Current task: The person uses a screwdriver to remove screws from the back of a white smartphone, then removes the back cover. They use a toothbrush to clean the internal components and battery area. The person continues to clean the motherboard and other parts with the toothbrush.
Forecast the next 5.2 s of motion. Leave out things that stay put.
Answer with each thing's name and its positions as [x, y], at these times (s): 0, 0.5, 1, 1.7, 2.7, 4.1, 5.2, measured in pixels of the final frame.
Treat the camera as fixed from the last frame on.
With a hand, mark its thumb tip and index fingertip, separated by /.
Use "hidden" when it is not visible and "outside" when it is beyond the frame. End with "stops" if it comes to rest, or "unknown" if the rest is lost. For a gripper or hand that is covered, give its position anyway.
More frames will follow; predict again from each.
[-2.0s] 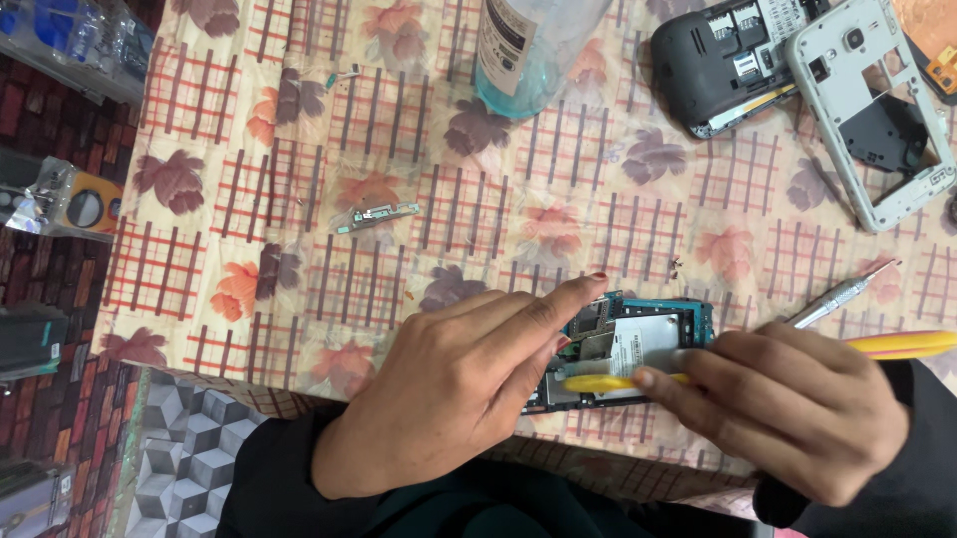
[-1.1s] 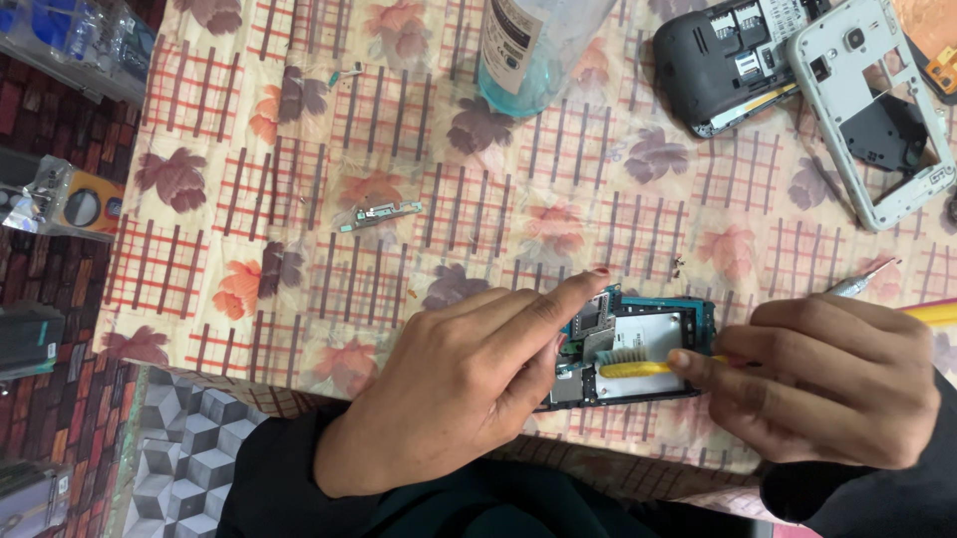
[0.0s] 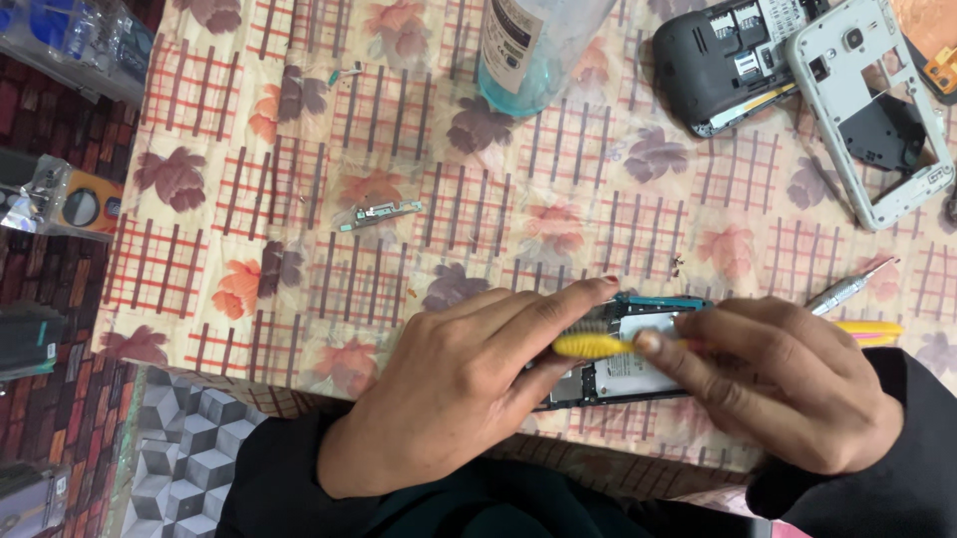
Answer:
yellow and pink toothbrush: [728, 341] [708, 349] [688, 353] [743, 363] [740, 375] [744, 381] [760, 384]
blue phone motherboard: [576, 324] [572, 330] [572, 337] [575, 343] [580, 353] stops
left hand: [569, 374]/[605, 270] [563, 377]/[592, 284] [560, 387]/[595, 295] [564, 389]/[598, 303] [562, 396]/[606, 314] [555, 388]/[602, 314] [564, 382]/[602, 312]
right hand: [690, 367]/[659, 336] [670, 380]/[644, 347] [670, 400]/[635, 357] [659, 367]/[657, 365] [662, 381]/[658, 377] [670, 385]/[666, 385] [681, 389]/[682, 387]

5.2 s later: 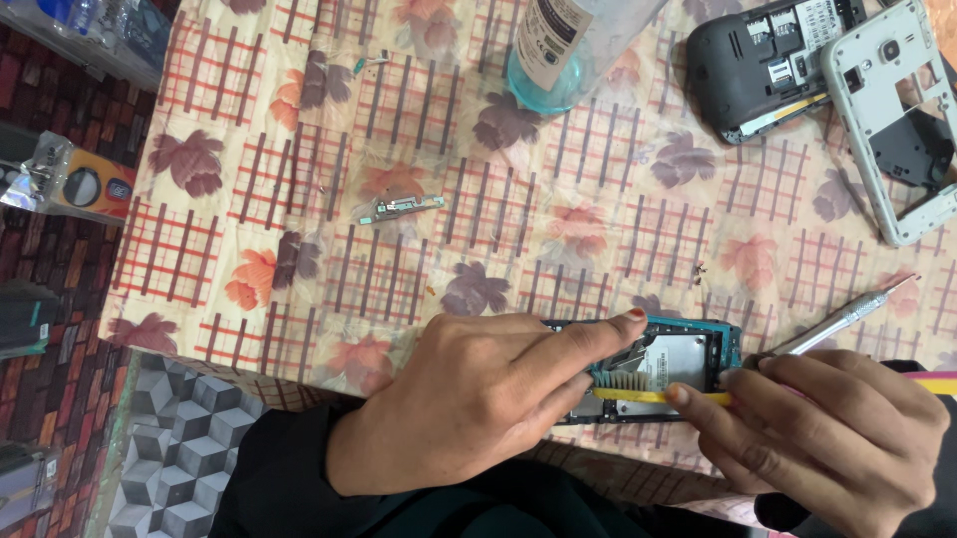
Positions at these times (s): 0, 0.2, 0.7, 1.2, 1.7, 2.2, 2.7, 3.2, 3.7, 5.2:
yellow and pink toothbrush: [781, 395] [786, 391] [819, 389] [825, 376] [856, 344] [815, 362] [772, 355] [765, 345] [756, 377] [756, 384]
blue phone motherboard: [606, 360] [604, 359] [608, 363] [604, 360] [580, 319] [584, 365] [584, 406] [589, 405] [581, 391] [591, 403]
left hand: [583, 385]/[630, 316] [583, 386]/[629, 318] [587, 390]/[629, 317] [585, 389]/[627, 317] [577, 349]/[603, 270] [600, 398]/[610, 345] [630, 436]/[649, 331] [622, 458]/[657, 328] [615, 449]/[653, 334] [596, 453]/[670, 357]
right hand: [698, 396]/[700, 394] [715, 402]/[707, 396] [735, 388]/[735, 378] [756, 379]/[737, 350] [795, 339]/[792, 310] [769, 356]/[757, 338] [736, 365]/[719, 336] [734, 360]/[714, 322] [723, 402]/[701, 379] [705, 410]/[687, 401]

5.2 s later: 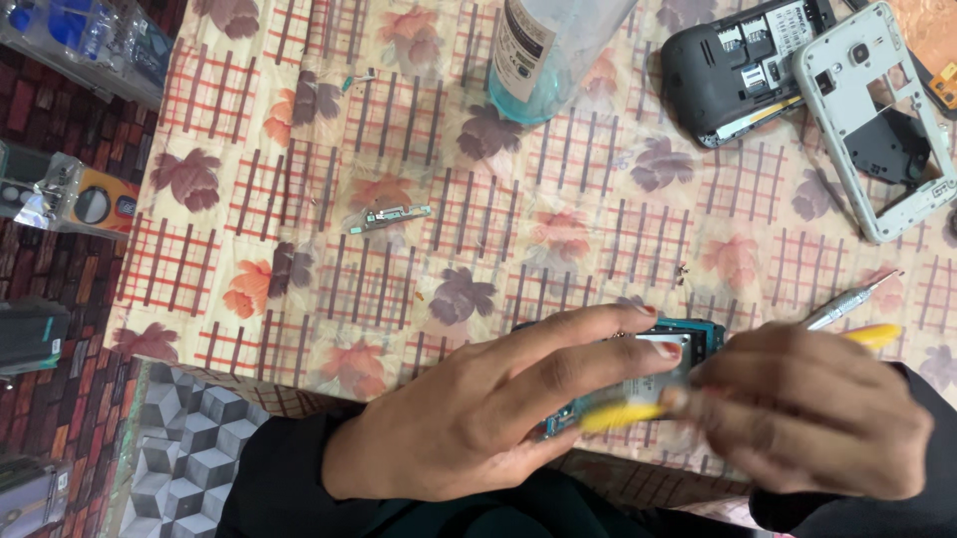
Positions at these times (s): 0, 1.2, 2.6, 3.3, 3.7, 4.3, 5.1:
yellow and pink toothbrush: [742, 383] [683, 409] [688, 398] [771, 367] [754, 378] [781, 334] [777, 358]
blue phone motherboard: [576, 403] [571, 403] [571, 403] [573, 389] [574, 384] [574, 376] [577, 376]
left hand: [585, 453]/[647, 356] [543, 437]/[641, 328] [591, 447]/[655, 333] [575, 406]/[670, 364] [582, 406]/[663, 363] [573, 401]/[659, 359] [580, 402]/[676, 362]
right hand: [693, 410]/[674, 401] [674, 434]/[644, 415] [682, 433]/[644, 403] [704, 390]/[697, 369] [699, 412]/[707, 393] [744, 377]/[709, 345] [716, 396]/[712, 382]

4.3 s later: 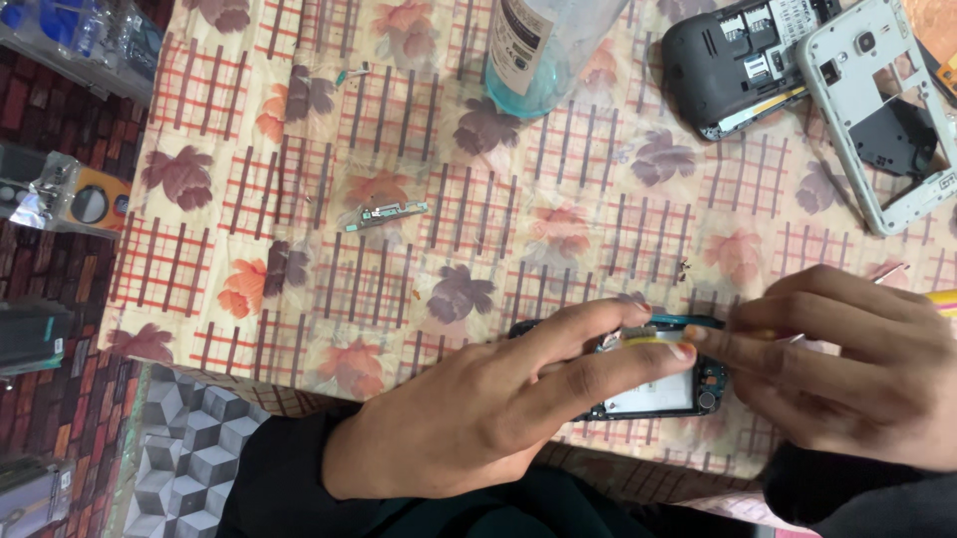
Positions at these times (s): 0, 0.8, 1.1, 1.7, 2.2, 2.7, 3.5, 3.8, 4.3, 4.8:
yellow and pink toothbrush: [785, 329] [781, 354] [779, 361] [787, 339] [766, 339] [791, 329] [786, 316] [773, 323] [795, 312] [765, 331]
left hand: [574, 399]/[661, 357] [581, 400]/[680, 360] [583, 397]/[680, 363] [579, 406]/[673, 347] [581, 413]/[668, 332] stops
right hand: [747, 373]/[712, 341] [719, 392]/[715, 378] [712, 396]/[710, 382] [739, 361]/[708, 339] [731, 370]/[705, 342] [725, 346]/[713, 320] [744, 345]/[728, 315] [727, 356]/[709, 326] [750, 343]/[733, 309] [717, 343]/[708, 318]

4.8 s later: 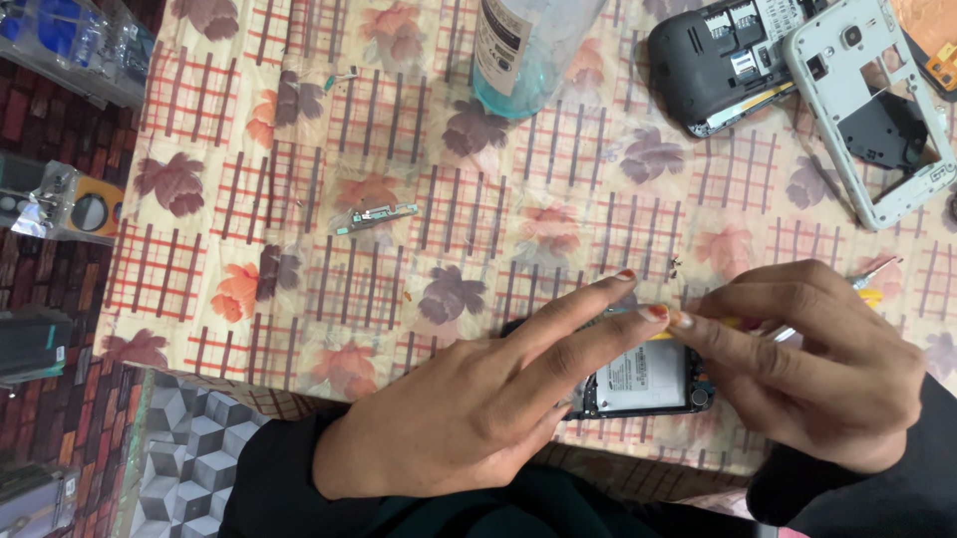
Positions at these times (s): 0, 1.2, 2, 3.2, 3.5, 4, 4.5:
yellow and pink toothbrush: [745, 323] [734, 332] [771, 351] [675, 351] [659, 365] [715, 320] [688, 353]
blue phone motherboard: [571, 374] [555, 396] [578, 400] [559, 266] [558, 267] [564, 275] [561, 274]
left hand: [562, 410]/[640, 320] [571, 436]/[619, 302] [599, 443]/[624, 304] [481, 275]/[564, 211] [476, 276]/[568, 215] [487, 278]/[579, 221] [499, 294]/[575, 218]
right hand: [700, 336]/[687, 311] [690, 341]/[676, 320] [750, 347]/[742, 315] [659, 345]/[649, 318] [663, 366]/[654, 331] [704, 340]/[704, 299] [694, 349]/[699, 321]

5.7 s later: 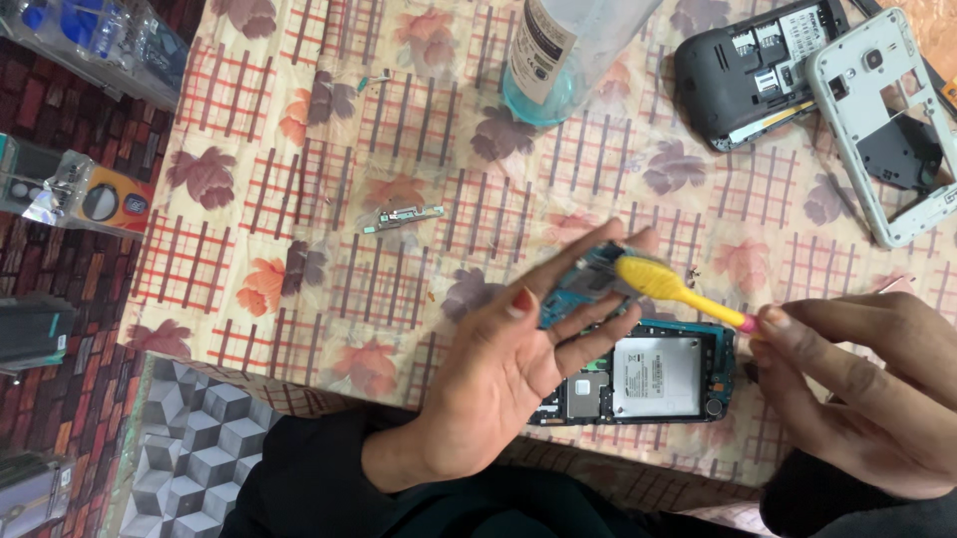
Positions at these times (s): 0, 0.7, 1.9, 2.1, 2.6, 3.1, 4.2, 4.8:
yellow and pink toothbrush: [767, 332] [759, 335] [705, 371] [742, 345] [757, 346] [743, 352] [786, 354] [783, 353]
blue phone motherboard: [589, 284] [576, 270] [618, 295] [581, 272] [558, 260] [565, 260] [603, 315] [616, 310]
left hand: [522, 286]/[606, 228] [498, 280]/[587, 216] [529, 296]/[621, 254] [495, 280]/[590, 226] [465, 274]/[556, 214] [471, 274]/[562, 227] [513, 291]/[590, 290] [535, 302]/[604, 268]
right hand: [759, 348]/[768, 311] [739, 349]/[749, 318] [710, 369]/[706, 342] [730, 368]/[732, 338] [754, 355]/[754, 318] [750, 348]/[747, 340] [782, 366]/[771, 321] [779, 363]/[770, 319]

